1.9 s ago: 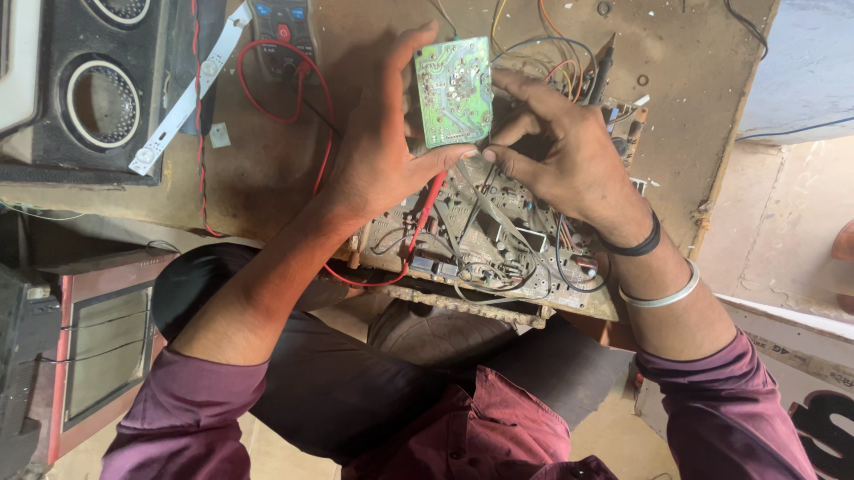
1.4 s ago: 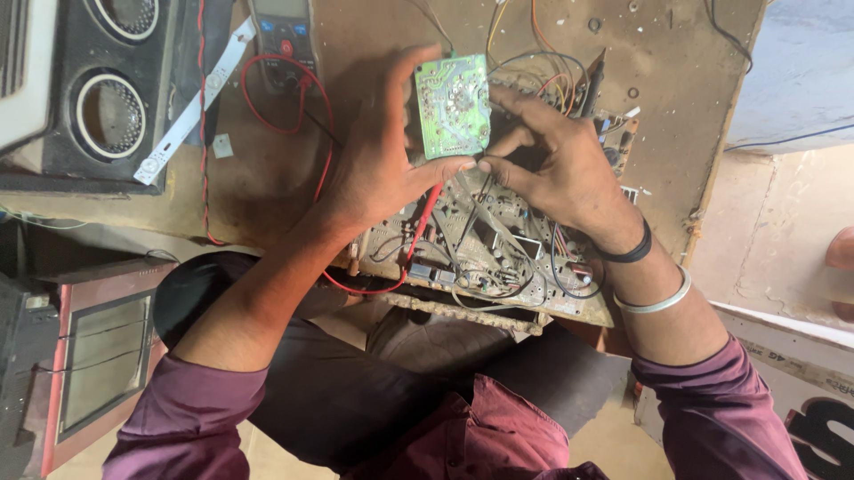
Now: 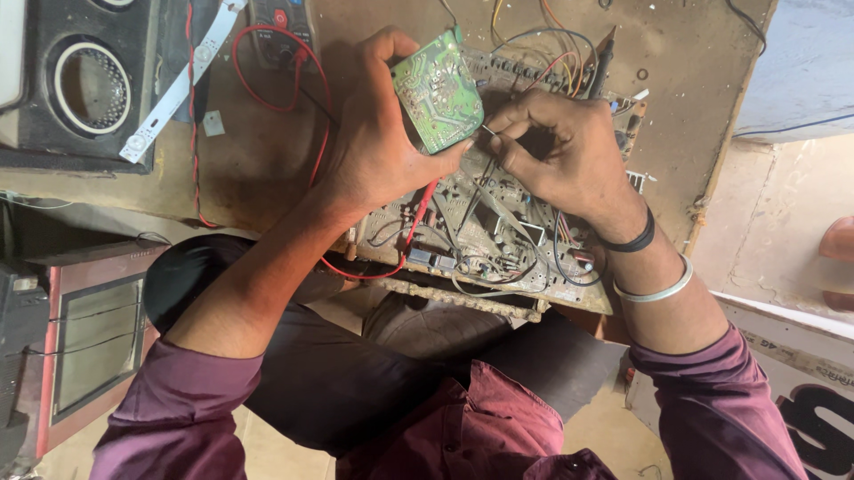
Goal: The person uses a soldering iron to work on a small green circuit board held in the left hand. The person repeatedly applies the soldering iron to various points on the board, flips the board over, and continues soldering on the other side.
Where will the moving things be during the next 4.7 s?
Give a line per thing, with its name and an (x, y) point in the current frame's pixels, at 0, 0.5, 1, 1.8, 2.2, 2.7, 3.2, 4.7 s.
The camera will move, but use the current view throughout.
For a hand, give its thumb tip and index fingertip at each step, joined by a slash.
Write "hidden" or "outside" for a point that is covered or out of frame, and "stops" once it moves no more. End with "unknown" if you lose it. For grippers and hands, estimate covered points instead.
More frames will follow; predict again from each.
small green circuit board: (438, 93) (440, 96) (438, 95) (438, 100) (442, 92) (449, 104) (464, 101) (457, 114)
left hand: (462, 142)/(409, 44) (463, 146)/(410, 44) (463, 146)/(408, 45) (464, 149)/(409, 49) (469, 146)/(413, 43) (470, 162)/(424, 28) (455, 159)/(442, 33) (465, 158)/(454, 58)
right hand: (496, 142)/(501, 128) (501, 139)/(504, 135) (497, 140)/(506, 138) (495, 143)/(507, 143) (505, 146)/(506, 139) (499, 146)/(497, 127) (517, 137)/(509, 126) (500, 196)/(486, 189)

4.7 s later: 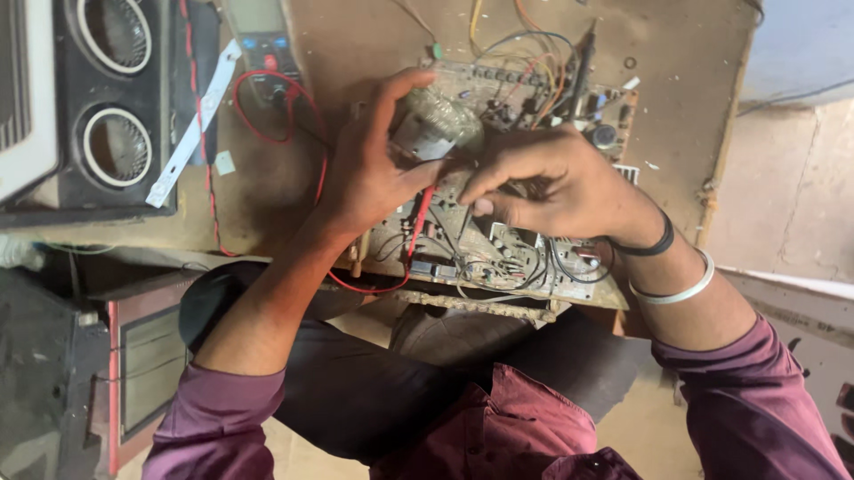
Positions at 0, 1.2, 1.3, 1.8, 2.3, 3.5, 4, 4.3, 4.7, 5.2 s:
small green circuit board: (438, 124) (432, 117) (433, 119) (464, 122) (462, 131) (429, 146) (435, 141) (439, 138) (445, 134) (390, 88)
short thin metal wire: hidden (471, 136) (469, 132) (490, 134) (484, 117) hidden hidden hidden hidden hidden
left hand: (453, 165)/(425, 71) (434, 150)/(427, 87) (435, 154)/(429, 90) (449, 154)/(453, 91) (454, 137)/(432, 118) (412, 149)/(392, 114) unknown
right hand: (488, 202)/(473, 197) (487, 151)/(477, 127) (484, 146)/(477, 122) (498, 144)/(478, 100) (500, 131)/(483, 89) (486, 170)/(473, 152) (441, 161)/(440, 140) (465, 159)/(462, 120) (505, 180)/(502, 140) (442, 142)/(440, 135)

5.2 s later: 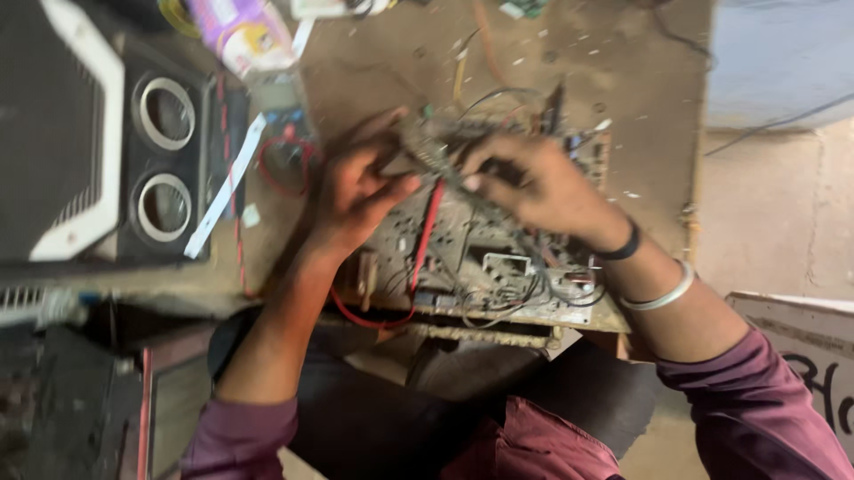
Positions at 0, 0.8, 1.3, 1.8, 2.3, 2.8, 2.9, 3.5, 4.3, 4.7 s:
small green circuit board: (424, 147) (442, 153) (435, 164) (446, 181) (449, 183) (451, 194) (458, 194) (456, 187) (440, 195) (444, 194)
left hand: (413, 179)/(411, 152) (438, 190)/(423, 132) (440, 192)/(424, 133) (435, 212)/(437, 152) (434, 209)/(441, 149) (444, 217)/(437, 159) (451, 220)/(443, 160) (438, 217)/(428, 152) (447, 209)/(432, 123) (444, 206)/(438, 140)
right hand: (469, 186)/(467, 180) (480, 166)/(483, 158) (477, 181)/(479, 172) (492, 154)/(499, 145) (487, 156)/(490, 144) (486, 159)/(483, 148) (488, 161)/(483, 148) (485, 163)/(483, 149) (473, 171)/(479, 158) (475, 174)/(471, 158)

